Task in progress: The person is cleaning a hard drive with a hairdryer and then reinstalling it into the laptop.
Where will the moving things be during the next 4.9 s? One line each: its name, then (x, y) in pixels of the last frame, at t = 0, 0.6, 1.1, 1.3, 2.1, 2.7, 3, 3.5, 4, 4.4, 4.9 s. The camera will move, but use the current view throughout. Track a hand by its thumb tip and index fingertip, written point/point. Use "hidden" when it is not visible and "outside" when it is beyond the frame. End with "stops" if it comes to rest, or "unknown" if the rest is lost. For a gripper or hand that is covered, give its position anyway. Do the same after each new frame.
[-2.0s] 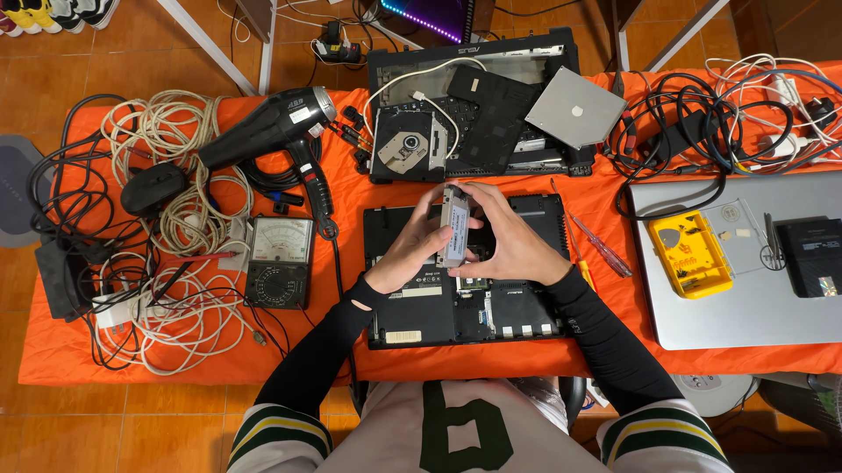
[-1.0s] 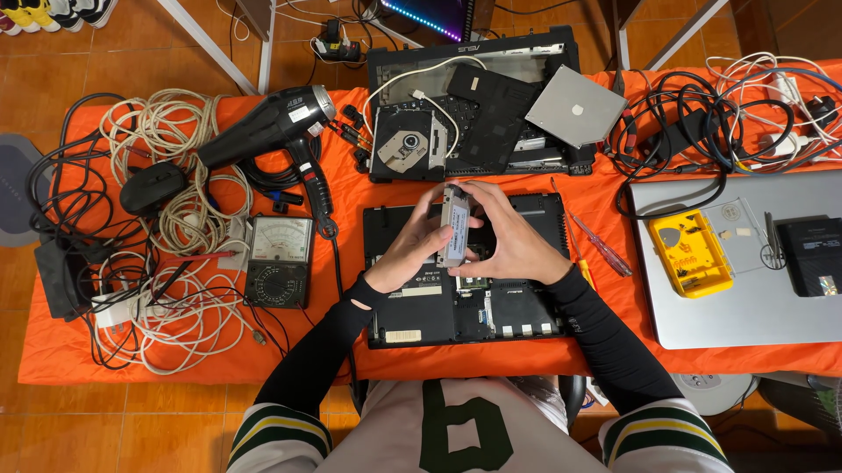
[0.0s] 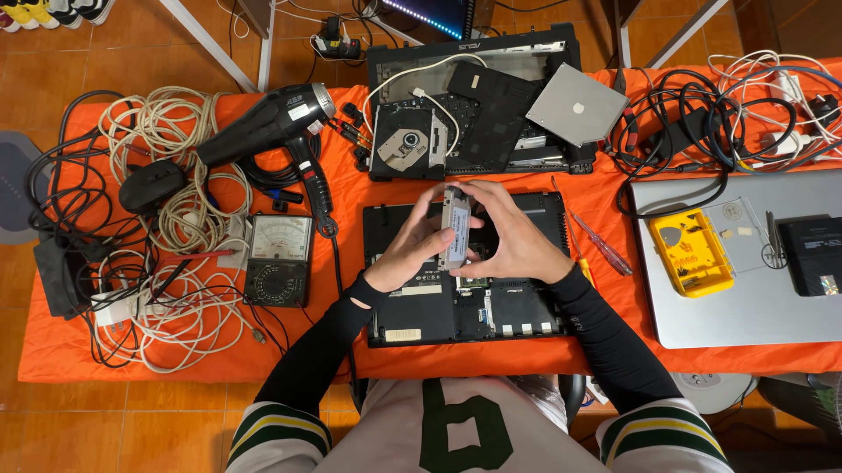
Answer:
silver hard drive in metal caddy: (455, 229) (450, 226) (452, 225) (452, 226) (453, 229) (451, 234) (451, 235) (451, 235) (452, 236) (447, 216) (451, 201)
left hand: (449, 231)/(451, 183) (445, 228)/(448, 177) (445, 231)/(451, 186) (446, 232)/(451, 187) (450, 234)/(450, 184) (443, 224)/(449, 188) (442, 224)/(449, 188) (443, 224)/(450, 188) (444, 226)/(450, 189) (436, 223)/(425, 179) (436, 209)/(425, 171)
right hand: (456, 277)/(461, 184) (455, 273)/(467, 174) (455, 273)/(461, 181) (454, 274)/(460, 181) (456, 275)/(462, 185) (455, 279)/(459, 190) (454, 279)/(458, 191) (455, 279)/(458, 191) (457, 279)/(458, 191) (466, 257)/(456, 195) (477, 215)/(476, 196)

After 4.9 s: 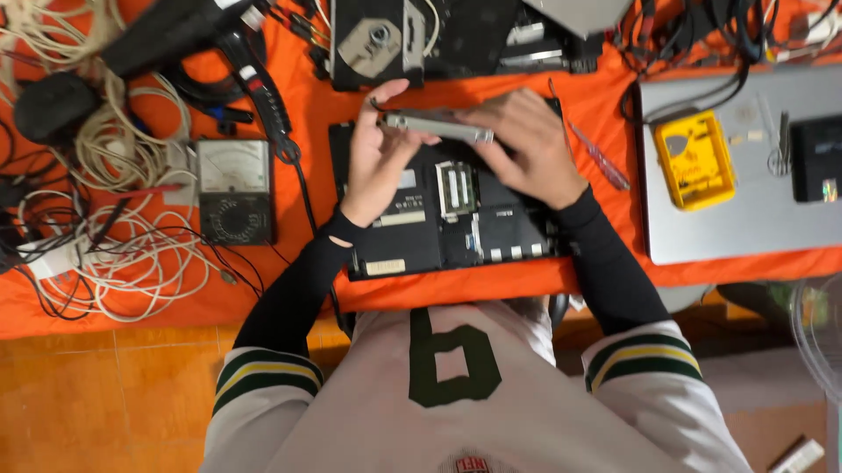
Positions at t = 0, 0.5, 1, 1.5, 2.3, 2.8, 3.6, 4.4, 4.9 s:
silver hard drive in metal caddy: (438, 125) (438, 103) (355, 107) (151, 69) (54, 87) (93, 49) (136, 3) outside outside
black hair dryer: (195, 22) (195, 22) (195, 22) (195, 22) (180, 5) (489, 100) (654, 248) (631, 239) (632, 234)
left hand: (420, 136)/(406, 88) (412, 120)/(419, 110) (368, 165)/(356, 76) (139, 115)/(146, 31) (40, 124)/(43, 37) (73, 86)/(70, 7) (118, 41)/outside (150, 37)/outside (151, 32)/outside
right hand: (468, 142)/(468, 118) (476, 111)/(474, 88) (404, 106)/(387, 112) (277, 71)/(276, 60) (263, 68)/(278, 41) (518, 164)/(525, 159) (617, 258)/(627, 255) (609, 262)/(622, 275) (611, 259)/(624, 288)

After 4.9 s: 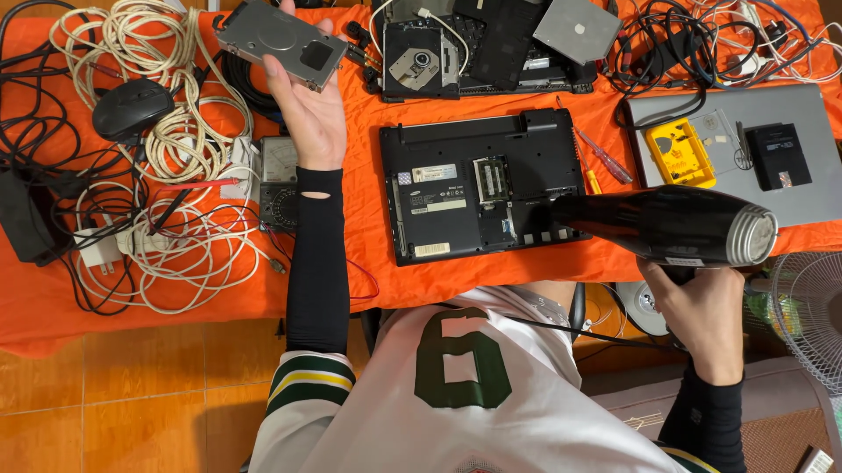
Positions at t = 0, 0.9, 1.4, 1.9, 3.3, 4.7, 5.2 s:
silver hard drive in metal caddy: (283, 43) (288, 42) (337, 50) (344, 49) (341, 51) (325, 53) (250, 56)
black hair dryer: (675, 225) (692, 217) (642, 219) (624, 240) (687, 237) (607, 203) (625, 124)
left hand: (264, 70)/(274, 18) (269, 76)/(291, 29) (322, 75)/(351, 37) (329, 71)/(345, 22) (325, 72)/(357, 40) (309, 76)/(321, 22) (231, 98)/(245, 16)
right hand: (644, 257)/(656, 282) (662, 253)/(673, 234) (612, 256)/(624, 228) (593, 271)/(601, 240) (653, 269)/(669, 258) (576, 239)/(591, 228) (565, 167)/(571, 168)

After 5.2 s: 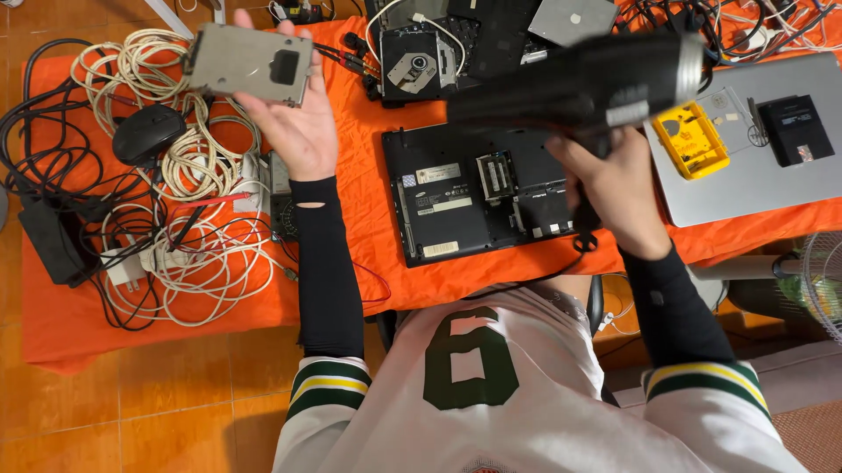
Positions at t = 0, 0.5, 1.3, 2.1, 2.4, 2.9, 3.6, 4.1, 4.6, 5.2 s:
silver hard drive in metal caddy: (250, 64) (221, 75) (249, 58) (502, 213) (528, 226) (558, 144) (537, 140) (546, 190) (547, 198) (545, 201)
black hair dryer: (595, 85) outside (292, 37) (298, 127) stops
left hand: (234, 102)/(244, 29) (218, 118)/(216, 38) (252, 103)/(240, 33) (493, 248)/(469, 183) (505, 256)/(485, 197) (489, 230)/(447, 172) (498, 222)/(442, 177) (510, 244)/(476, 180) (485, 223)/(477, 218) (486, 226)/(482, 223)
right hand: (552, 142)/(559, 143) (356, 40)/(364, 54) (308, 95)/(309, 88) (511, 245)/(519, 182) (513, 264)/(515, 205) (546, 190)/(565, 150) (538, 204)/(542, 168) (541, 234)/(540, 200) (542, 238)/(542, 205) (538, 243)/(536, 213)

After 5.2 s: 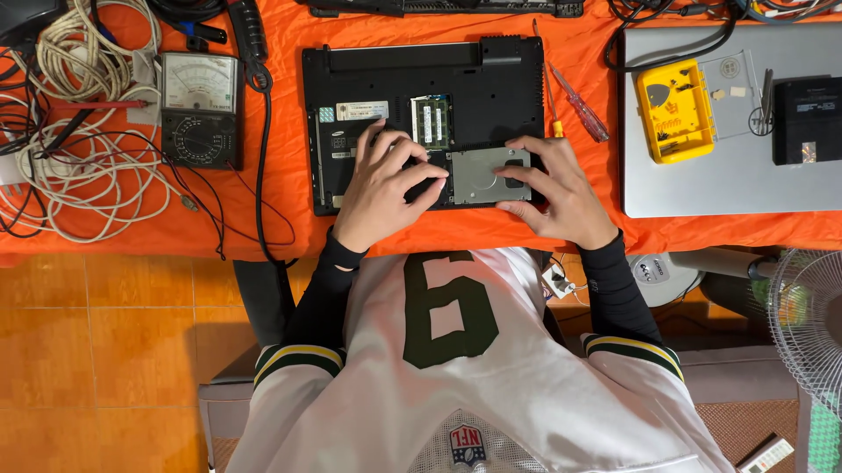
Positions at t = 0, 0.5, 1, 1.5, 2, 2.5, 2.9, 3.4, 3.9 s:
left hand: (441, 181)/(437, 178) (441, 185)/(439, 180) (445, 196)/(433, 172) (448, 210)/(441, 159) (448, 211)/(440, 152) (451, 209)/(447, 151) (455, 205)/(454, 150) (456, 210)/(453, 150) (442, 204)/(436, 144)
right hand: (498, 210)/(502, 175) (500, 209)/(503, 173) (500, 209)/(501, 173) (497, 208)/(495, 171) (494, 206)/(492, 171) (494, 204)/(490, 169) (497, 204)/(495, 166) (557, 141)/(558, 117) (523, 168)/(529, 128)

